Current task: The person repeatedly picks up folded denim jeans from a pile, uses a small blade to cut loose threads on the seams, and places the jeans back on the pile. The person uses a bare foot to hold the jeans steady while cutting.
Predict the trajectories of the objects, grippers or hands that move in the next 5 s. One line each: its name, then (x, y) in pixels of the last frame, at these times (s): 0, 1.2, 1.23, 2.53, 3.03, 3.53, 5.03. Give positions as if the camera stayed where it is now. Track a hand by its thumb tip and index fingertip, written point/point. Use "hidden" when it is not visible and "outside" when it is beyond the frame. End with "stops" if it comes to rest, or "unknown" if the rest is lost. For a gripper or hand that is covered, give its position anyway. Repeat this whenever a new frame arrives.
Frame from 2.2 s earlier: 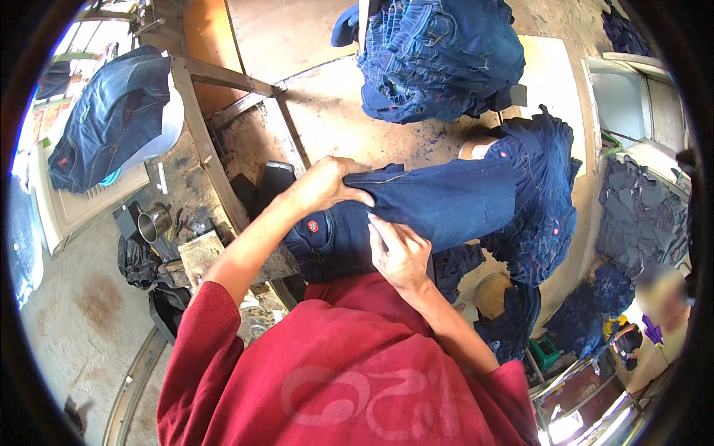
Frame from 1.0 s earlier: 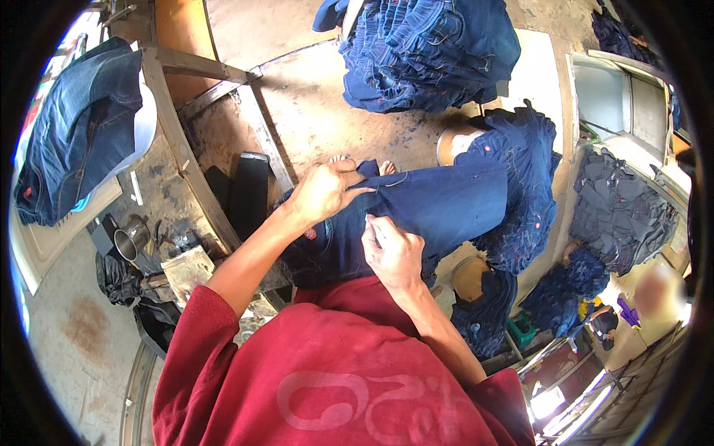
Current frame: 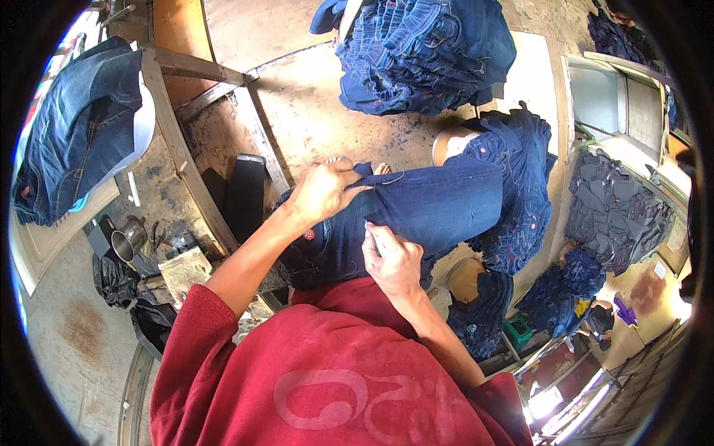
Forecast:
dark blue denim jeans: (399, 210) (401, 209) (400, 210) (381, 218) (394, 233) (390, 237) (388, 236)
small metal blade: (368, 225) (372, 219) (372, 221) (431, 229) (456, 251) (418, 257) (413, 258)
left hand: (359, 192)/(359, 177) (359, 187)/(361, 172) (359, 188)/(360, 173) (301, 262)/(281, 255) (349, 277)/(355, 256) (356, 304)/(357, 274) (349, 311)/(350, 286)
right hand: (369, 232)/(371, 231) (373, 231)/(375, 235) (373, 231)/(375, 235) (432, 238)/(431, 229) (442, 246)/(442, 248) (402, 251)/(404, 265) (396, 254)/(398, 265)

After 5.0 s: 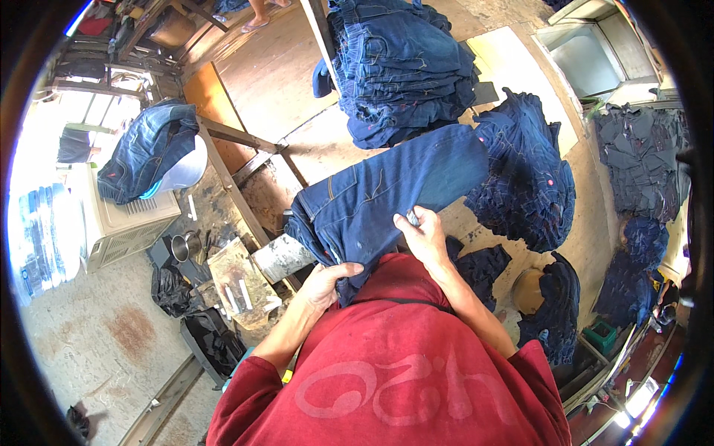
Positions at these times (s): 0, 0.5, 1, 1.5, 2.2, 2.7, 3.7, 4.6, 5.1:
dark blue denim jeans: (379, 198) (377, 200) (378, 200) (375, 200) (377, 201) (379, 201) (401, 177) (398, 182) (397, 184)
small metal blade: (413, 219) (412, 218) (413, 222) (373, 242) (395, 234) (376, 255) (447, 179) (453, 187) (457, 184)
left hand: (358, 270)/(359, 252) (356, 273)/(358, 256) (359, 272)/(361, 251) (354, 264)/(354, 243) (351, 266)/(351, 245) (345, 272)/(348, 253) (403, 193)/(399, 187) (442, 204)/(437, 188) (427, 196)/(432, 205)
right hand: (395, 218)/(401, 228) (395, 218)/(398, 226) (397, 220)/(407, 226) (372, 246)/(378, 247) (396, 233)/(401, 234) (380, 253)/(391, 259) (445, 177)/(450, 174) (444, 185)/(449, 190) (447, 182)/(458, 193)

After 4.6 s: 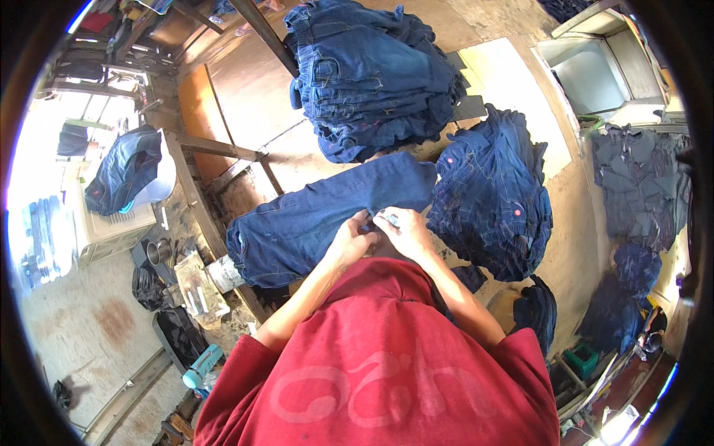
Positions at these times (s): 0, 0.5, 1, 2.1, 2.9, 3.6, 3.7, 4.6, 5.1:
dark blue denim jeans: (332, 212) (333, 213) (334, 212) (330, 214) (334, 218) (385, 191) (391, 186) (328, 212) (319, 221)
small metal blade: (389, 219) (398, 215) (400, 217) (402, 216) hidden hidden (493, 192) (298, 272) (344, 246)
left hand: (375, 236)/(376, 218) (362, 227)/(366, 235) (370, 225)/(369, 233) (366, 230)/(368, 233) (241, 225)/(237, 223) (353, 272)/(347, 261) (375, 249)/(372, 242) (308, 279)/(311, 271) (298, 193)/(275, 167)
right hand: (378, 217)/(387, 222) (386, 212)/(399, 223) (386, 216)/(397, 223) (389, 214)/(400, 222) (432, 196)/(430, 211) (482, 159)/(481, 173) (482, 176)/(481, 192) (291, 280)/(300, 274) (341, 250)/(342, 237)

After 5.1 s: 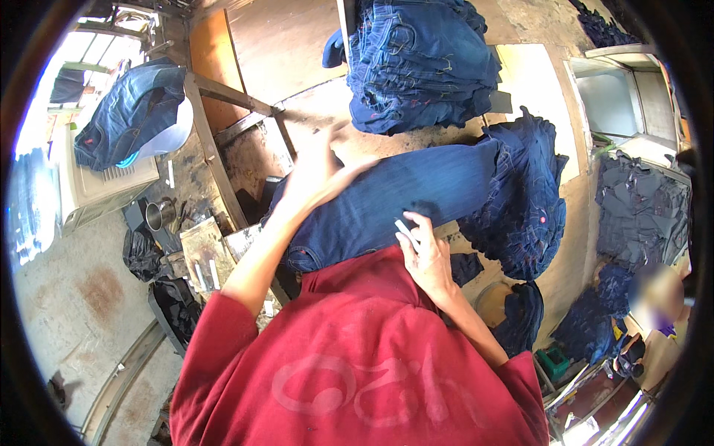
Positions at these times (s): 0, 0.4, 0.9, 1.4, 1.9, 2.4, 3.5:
dark blue denim jeans: (379, 201) (366, 190) (371, 196) (373, 191) stops
small metal blade: (405, 232) (369, 209) (370, 211) (369, 198) (374, 206) (378, 213) (405, 207)
left hand: (361, 165)/(332, 131) (391, 151)/(359, 151) (389, 137)/(369, 145) (386, 136)/(368, 147) (384, 136)/(367, 147) (386, 136)/(368, 148) (360, 183)/(346, 175)
right hand: (401, 236)/(404, 223) (371, 215)/(370, 210) (370, 220)/(370, 209) (372, 209)/(371, 202) (377, 217)/(375, 211) (379, 219)/(377, 215) (391, 208)/(404, 199)

